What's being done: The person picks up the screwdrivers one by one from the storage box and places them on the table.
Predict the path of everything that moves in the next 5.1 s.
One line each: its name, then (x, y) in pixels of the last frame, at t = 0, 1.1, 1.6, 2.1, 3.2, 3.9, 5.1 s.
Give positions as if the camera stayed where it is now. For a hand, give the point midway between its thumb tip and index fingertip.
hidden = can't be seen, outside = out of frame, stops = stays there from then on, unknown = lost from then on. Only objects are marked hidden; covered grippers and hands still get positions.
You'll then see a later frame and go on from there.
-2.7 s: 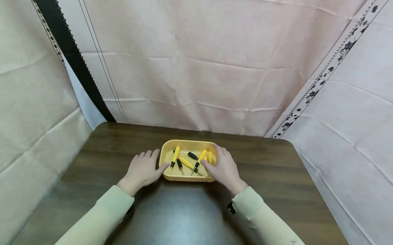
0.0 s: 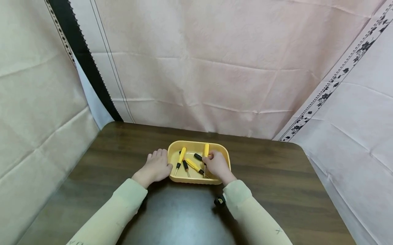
yellow-handled screwdriver: (206, 156) (237, 149) (243, 164) (242, 167) stops
right hand: (202, 157) (235, 146) (241, 163) (241, 166) (243, 165) (227, 153) (209, 162)

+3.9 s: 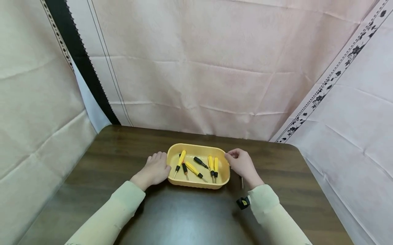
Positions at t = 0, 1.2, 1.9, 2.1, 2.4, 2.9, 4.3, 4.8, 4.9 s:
yellow-handled screwdriver: (211, 167) (208, 164) (205, 164) (205, 162) (205, 162) (206, 162) (226, 151) (243, 157) (245, 159)
right hand: (225, 155) (208, 164) (204, 165) (203, 162) (202, 159) (203, 156) (226, 146) (242, 152) (244, 154)

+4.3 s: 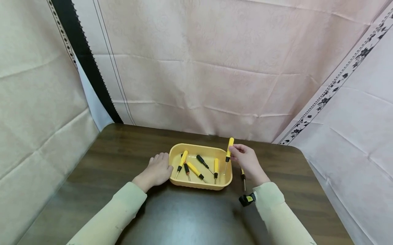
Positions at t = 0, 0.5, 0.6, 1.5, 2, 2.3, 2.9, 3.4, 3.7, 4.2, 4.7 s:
yellow-handled screwdriver: (228, 152) (246, 158) (247, 160) (249, 171) stops
right hand: (229, 147) (245, 154) (247, 155) (247, 169) (247, 170) (247, 168) (247, 168) (247, 166) (247, 158) (215, 151) (202, 159)

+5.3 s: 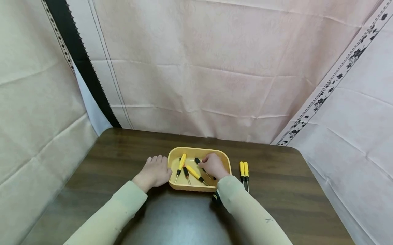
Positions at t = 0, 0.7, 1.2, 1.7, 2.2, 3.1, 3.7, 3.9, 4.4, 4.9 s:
black-handled screwdriver: (201, 165) (199, 166) (202, 163) (214, 156) (239, 158) (251, 172) stops
right hand: (200, 166) (199, 167) (200, 163) (211, 154) (237, 156) (250, 172) stops

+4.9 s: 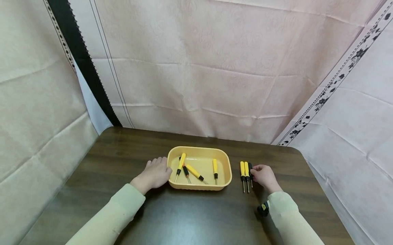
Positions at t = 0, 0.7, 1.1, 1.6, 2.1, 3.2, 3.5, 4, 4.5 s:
yellow-handled screwdriver: (216, 170) (216, 170) (216, 170) (216, 170) (213, 168) (209, 168) stops
right hand: (250, 170) (241, 157) (222, 155) (210, 160) (209, 161) (206, 167) stops

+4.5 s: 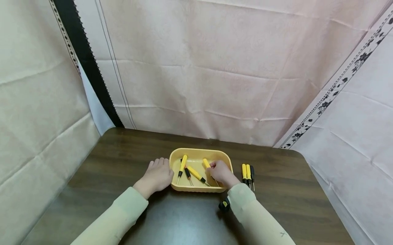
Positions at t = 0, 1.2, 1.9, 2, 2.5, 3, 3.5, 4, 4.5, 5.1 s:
yellow-handled screwdriver: (209, 169) (234, 157) (253, 167) (255, 168) (258, 174) (258, 178) stops
right hand: (206, 170) (232, 152) (252, 160) (253, 161) (257, 168) (256, 173) (256, 174) (256, 172) (256, 173) (257, 170)

